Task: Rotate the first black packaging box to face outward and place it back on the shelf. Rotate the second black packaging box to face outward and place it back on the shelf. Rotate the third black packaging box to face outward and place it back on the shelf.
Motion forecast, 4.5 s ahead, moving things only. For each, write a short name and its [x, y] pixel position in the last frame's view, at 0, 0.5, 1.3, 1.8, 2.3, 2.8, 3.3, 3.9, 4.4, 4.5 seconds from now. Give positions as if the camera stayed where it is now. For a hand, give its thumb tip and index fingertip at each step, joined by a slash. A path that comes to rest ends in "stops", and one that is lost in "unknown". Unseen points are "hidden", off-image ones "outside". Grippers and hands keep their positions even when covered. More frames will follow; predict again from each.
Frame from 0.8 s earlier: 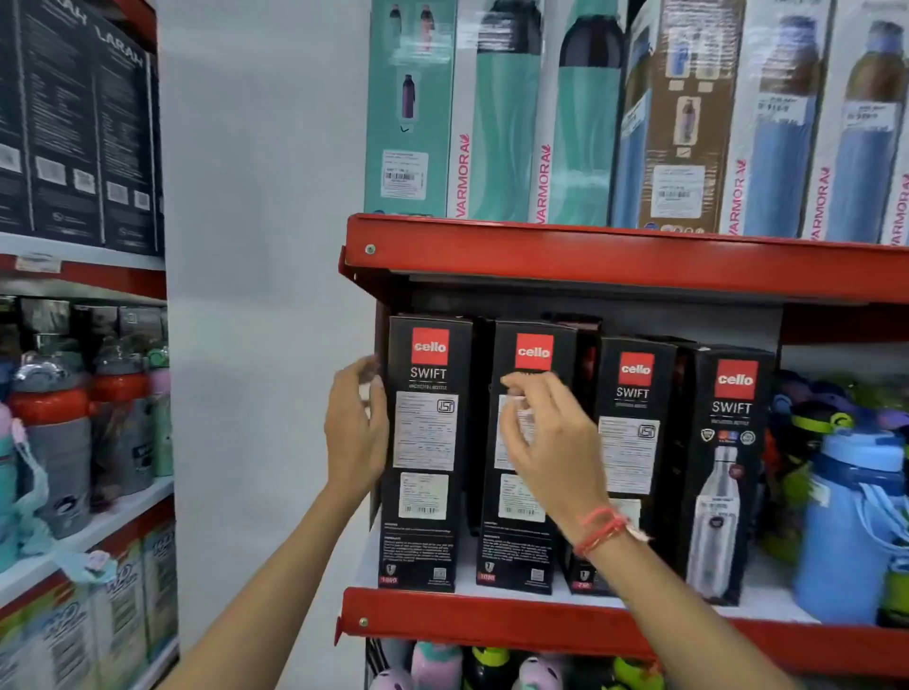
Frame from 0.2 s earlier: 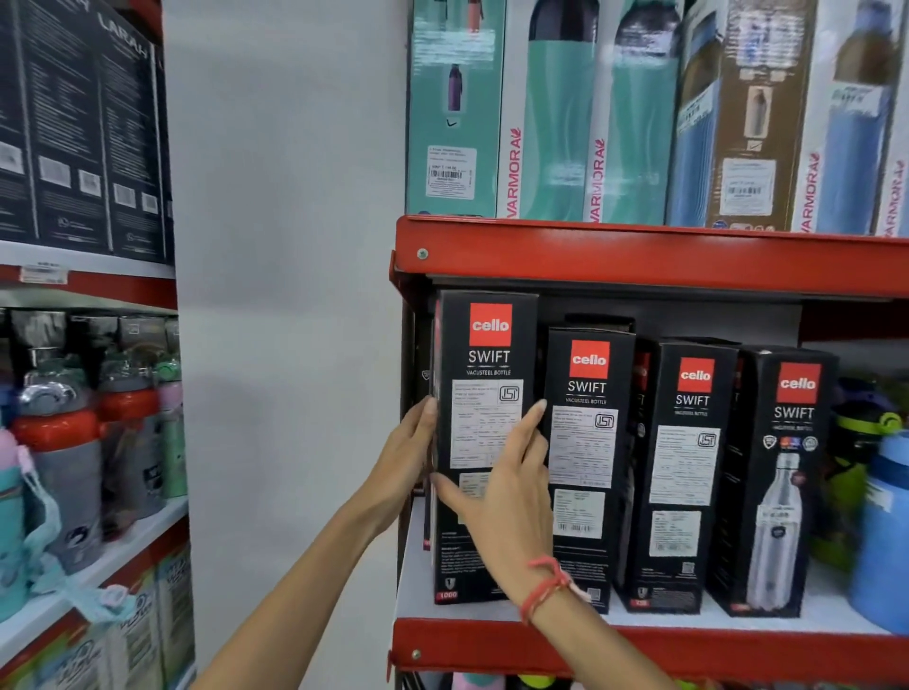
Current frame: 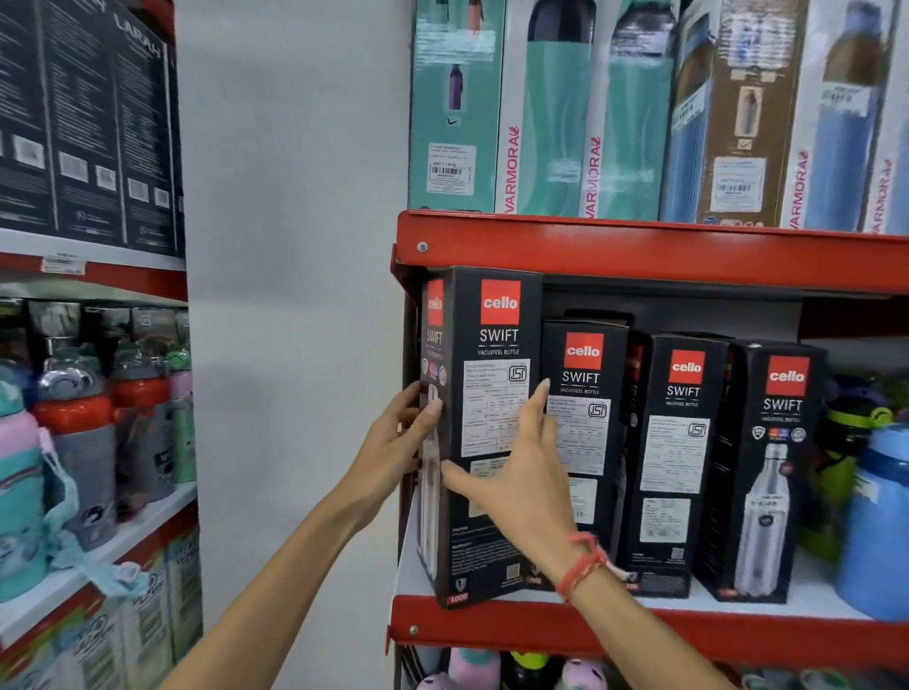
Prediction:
black Cello Swift bottle box: [480, 434] [469, 447] stops
black Cello Swift bottle box: [579, 452] [579, 452] [579, 452] [587, 452] [622, 471] [592, 452] [571, 455] [567, 455] [576, 457] [577, 453]
black Cello Swift bottle box: [675, 464] [675, 464] [675, 464] [675, 464] [675, 464] [675, 464] [675, 464] [675, 464] [684, 461] [699, 451]
left hand: [440, 403]/[431, 377] [456, 489]/[417, 376] [461, 484]/[416, 396] [469, 456]/[443, 390] [606, 492]/[545, 404] [619, 491]/[566, 401] [604, 485]/[533, 405] [591, 489]/[523, 413] [607, 487]/[577, 431] [621, 486]/[587, 432]
right hand: [436, 462]/[546, 372] [479, 464]/[512, 372] [463, 456]/[497, 393] [525, 471]/[599, 410] [631, 480]/[686, 385] [628, 462]/[638, 366] [597, 459]/[607, 382] [599, 445]/[613, 389] [640, 481]/[730, 447] [660, 473]/[751, 437]

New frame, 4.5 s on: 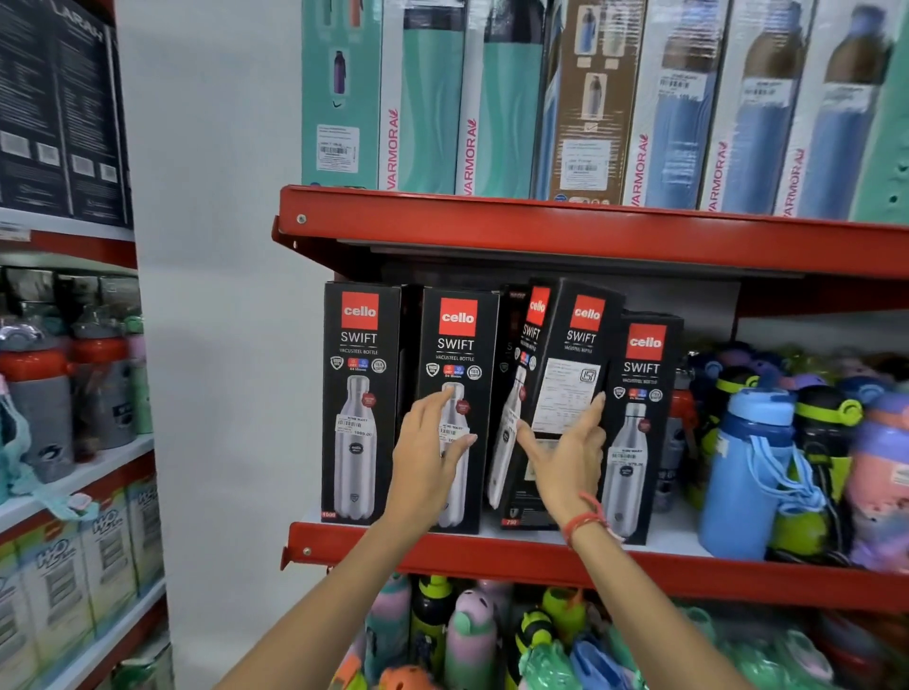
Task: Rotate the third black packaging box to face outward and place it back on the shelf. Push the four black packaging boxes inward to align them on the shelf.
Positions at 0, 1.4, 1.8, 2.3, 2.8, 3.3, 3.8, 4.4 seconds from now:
left hand: [472, 430]/[451, 386] [556, 452]/[506, 401] [541, 455]/[505, 397] [327, 420]/[323, 391] [266, 444]/[306, 418] [312, 445]/[325, 425] [388, 441]/[409, 421] [400, 456]/[414, 436]
right hand: [518, 423]/[603, 395] [562, 433]/[574, 381] [560, 416]/[587, 367] [387, 426]/[403, 397] [353, 446]/[391, 417] [418, 443]/[429, 416] [474, 446]/[487, 419] [505, 458]/[502, 426]

